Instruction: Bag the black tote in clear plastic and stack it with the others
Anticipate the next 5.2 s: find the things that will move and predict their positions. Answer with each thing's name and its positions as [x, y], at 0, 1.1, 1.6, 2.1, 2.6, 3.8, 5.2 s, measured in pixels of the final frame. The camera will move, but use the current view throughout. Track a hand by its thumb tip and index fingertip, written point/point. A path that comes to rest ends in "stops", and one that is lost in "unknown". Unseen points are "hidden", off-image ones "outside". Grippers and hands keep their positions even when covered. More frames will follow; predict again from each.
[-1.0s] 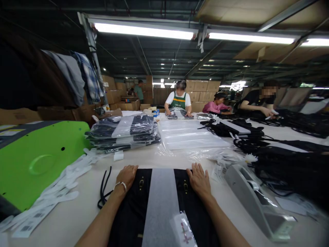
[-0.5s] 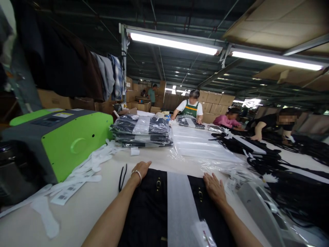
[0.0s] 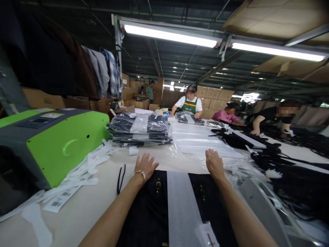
clear plastic bag: hidden [204, 142] [203, 143] [203, 143] [202, 143] [203, 143] [247, 185]
left hand: [157, 164]/[155, 159] [191, 155]/[189, 151] [186, 151]/[183, 150] [187, 148]/[185, 147] [184, 150]/[183, 147] [187, 144]/[185, 146] [220, 175]/[218, 174]
right hand: [208, 156]/[208, 151] [199, 167]/[201, 164] [198, 168]/[201, 164] [198, 169]/[201, 164] [198, 169]/[201, 164] [198, 169]/[201, 163] [228, 153]/[215, 151]

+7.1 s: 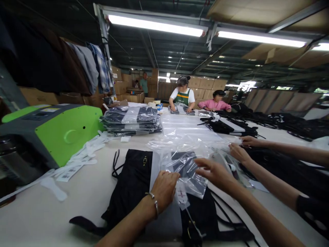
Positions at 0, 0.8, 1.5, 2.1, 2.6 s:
clear plastic bag: [188, 161] [181, 161] [185, 169] [186, 166] [175, 144]
left hand: [173, 186]/[180, 179] [178, 179]/[181, 184] [193, 205]/[186, 206] [153, 147]/[156, 147] unknown
right hand: [197, 172]/[195, 163] [183, 186]/[183, 190] [197, 166]/[206, 170] [220, 178]/[221, 180] [217, 149]/[223, 152]

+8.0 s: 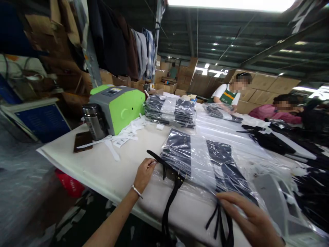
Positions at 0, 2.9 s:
black tote bag with white paper band: [200, 163] [208, 165]
clear plastic bag: [206, 166] [203, 181]
left hand: [156, 163]/[157, 165] [207, 240]/[216, 236]
right hand: [225, 207]/[219, 200] [238, 216]/[233, 207]

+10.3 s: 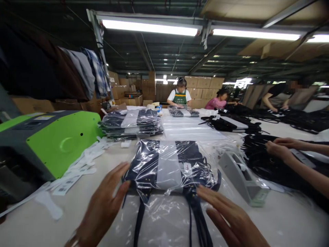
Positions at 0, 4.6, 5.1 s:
right hand: [203, 204]/[193, 185] outside unknown

